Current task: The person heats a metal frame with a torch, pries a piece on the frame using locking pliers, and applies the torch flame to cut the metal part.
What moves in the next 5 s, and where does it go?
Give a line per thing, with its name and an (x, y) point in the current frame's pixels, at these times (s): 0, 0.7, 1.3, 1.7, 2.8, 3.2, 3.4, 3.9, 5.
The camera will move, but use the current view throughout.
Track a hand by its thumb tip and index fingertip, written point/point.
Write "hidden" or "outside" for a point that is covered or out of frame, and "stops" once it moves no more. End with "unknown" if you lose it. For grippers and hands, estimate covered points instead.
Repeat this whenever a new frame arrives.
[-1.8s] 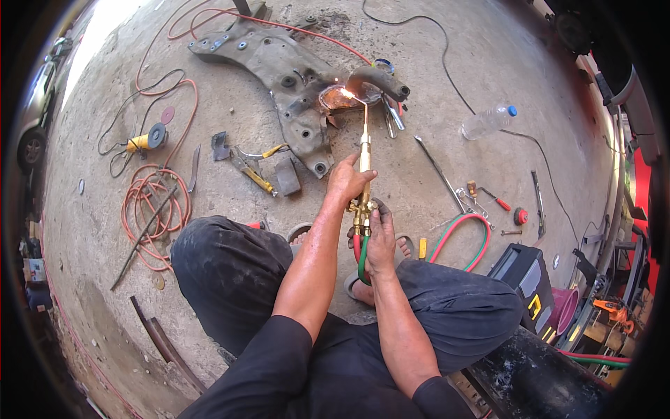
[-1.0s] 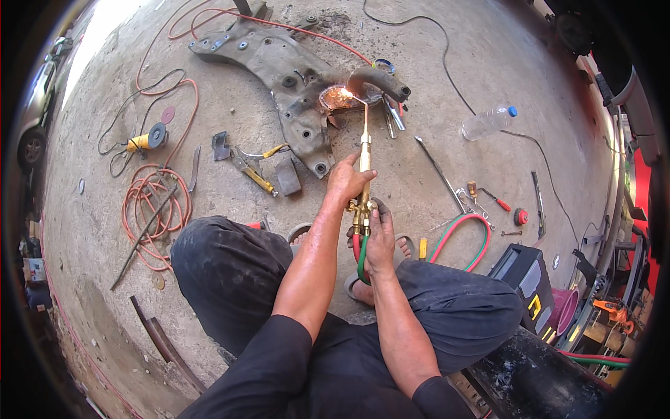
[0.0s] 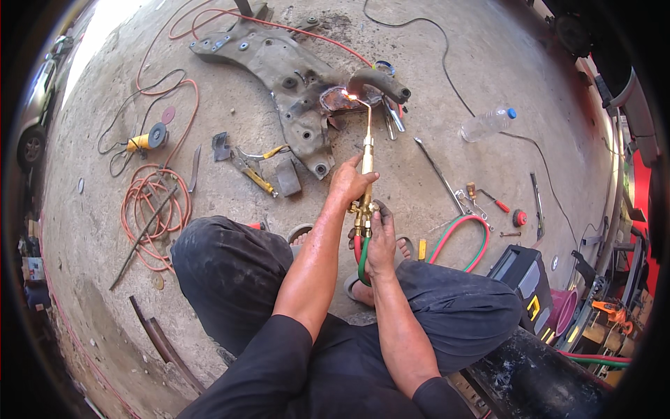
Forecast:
brass gas cutting torch: (367, 167) (367, 166) (372, 170) (371, 170) (385, 155) stops
left hand: (378, 176)/(361, 153) (376, 175)/(359, 152) (378, 180)/(365, 156) (382, 181)/(368, 159) (397, 163)/(387, 151) stops
right hand: (377, 211)/(372, 203) (377, 211)/(372, 202) (371, 215)/(374, 210) (363, 219)/(370, 213) (395, 204)/(406, 194) (395, 204)/(405, 194) (395, 203)/(406, 192) (394, 201)/(403, 188) (389, 204)/(395, 191)

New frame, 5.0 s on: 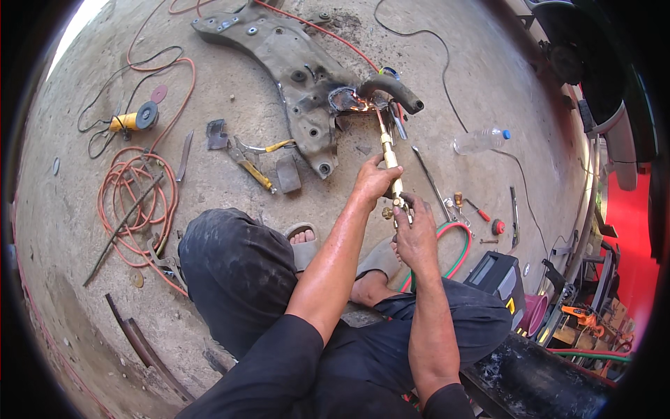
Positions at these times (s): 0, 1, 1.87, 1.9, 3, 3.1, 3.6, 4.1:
brass gas cutting torch: (390, 160) (381, 151) (319, 160) stops
left hand: (401, 170)/(387, 155) (393, 155)/(374, 142) (324, 169)/(312, 155) stops
right hand: (399, 208)/(404, 196) (393, 211)/(401, 191) (307, 220)/(310, 204) (307, 220)/(311, 205) (307, 221)/(308, 207) stops

